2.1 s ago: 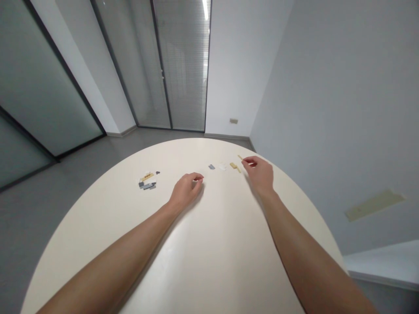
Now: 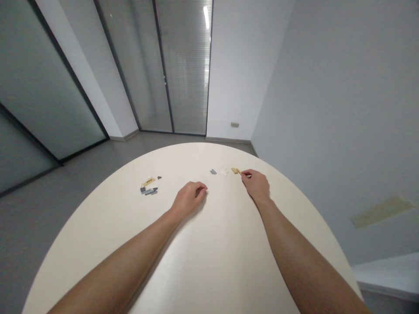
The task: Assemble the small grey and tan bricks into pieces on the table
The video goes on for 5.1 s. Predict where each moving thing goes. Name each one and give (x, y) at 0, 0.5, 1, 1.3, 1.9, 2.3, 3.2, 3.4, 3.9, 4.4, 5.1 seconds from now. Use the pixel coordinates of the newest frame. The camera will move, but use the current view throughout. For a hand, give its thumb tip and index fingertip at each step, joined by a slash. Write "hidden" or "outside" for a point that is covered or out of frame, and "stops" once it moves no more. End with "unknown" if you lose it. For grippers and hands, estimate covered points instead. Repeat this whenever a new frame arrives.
left hand: (204, 191)/(206, 191) (204, 191)/(206, 191) (204, 191)/(206, 192) (204, 192)/(207, 192) (202, 191)/(206, 192) (189, 189)/(185, 180) (197, 197)/(202, 185) (199, 201)/(207, 184) (196, 195)/(201, 181) (199, 192)/(204, 183) (203, 193)/(204, 192)
right hand: (243, 175)/(242, 175) (245, 173)/(242, 173) (245, 174)/(242, 173) (240, 177)/(240, 171) (235, 177)/(233, 173) (219, 190)/(217, 184) (220, 194)/(215, 190) (206, 198)/(206, 193) (208, 195)/(206, 193) (207, 197)/(205, 193) (208, 192)/(206, 193)

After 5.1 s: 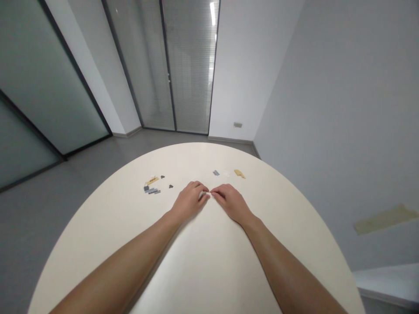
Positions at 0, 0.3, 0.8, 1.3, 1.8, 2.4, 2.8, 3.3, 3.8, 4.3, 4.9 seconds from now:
left hand: (207, 194)/(209, 193) (208, 193)/(208, 194) (206, 193)/(208, 197) (207, 187)/(209, 189) stops
right hand: (213, 193)/(210, 194) (213, 195)/(210, 193) (214, 193)/(212, 192) (216, 190)/(213, 185) stops

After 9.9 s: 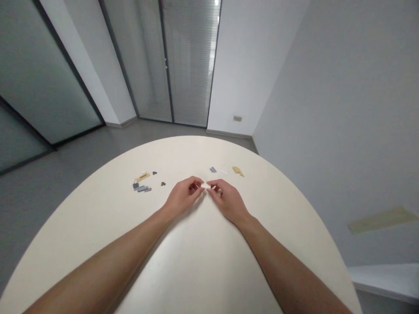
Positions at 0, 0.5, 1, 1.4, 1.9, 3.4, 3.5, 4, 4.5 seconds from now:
small white brick: (206, 185) (206, 185) (205, 186) (205, 186) (205, 186) (211, 186) (215, 185) (226, 173) (223, 170)
right hand: (210, 190)/(207, 186) (209, 188)/(206, 188) (210, 191)/(205, 186) (210, 190)/(206, 186) (209, 190)/(206, 186) (218, 189)/(214, 188) (222, 189)/(217, 187) (230, 173)/(229, 173) (228, 171)/(226, 171)

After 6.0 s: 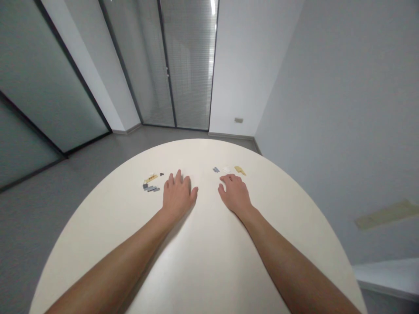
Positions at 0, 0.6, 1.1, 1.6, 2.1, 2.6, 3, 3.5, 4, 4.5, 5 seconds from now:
small tan brick: (151, 178) hidden hidden hidden hidden (210, 185) stops
left hand: (195, 188)/(189, 180) (187, 183)/(174, 172) (185, 181)/(173, 171) (190, 183)/(180, 172) (202, 192)/(210, 178) (205, 192)/(212, 180) (206, 186)/(207, 187) stops
right hand: (222, 184)/(221, 180) (222, 185)/(221, 180) (222, 185)/(221, 179) (222, 185)/(221, 180) (220, 185)/(217, 183) (213, 187)/(211, 188) (209, 186)/(208, 186) stops

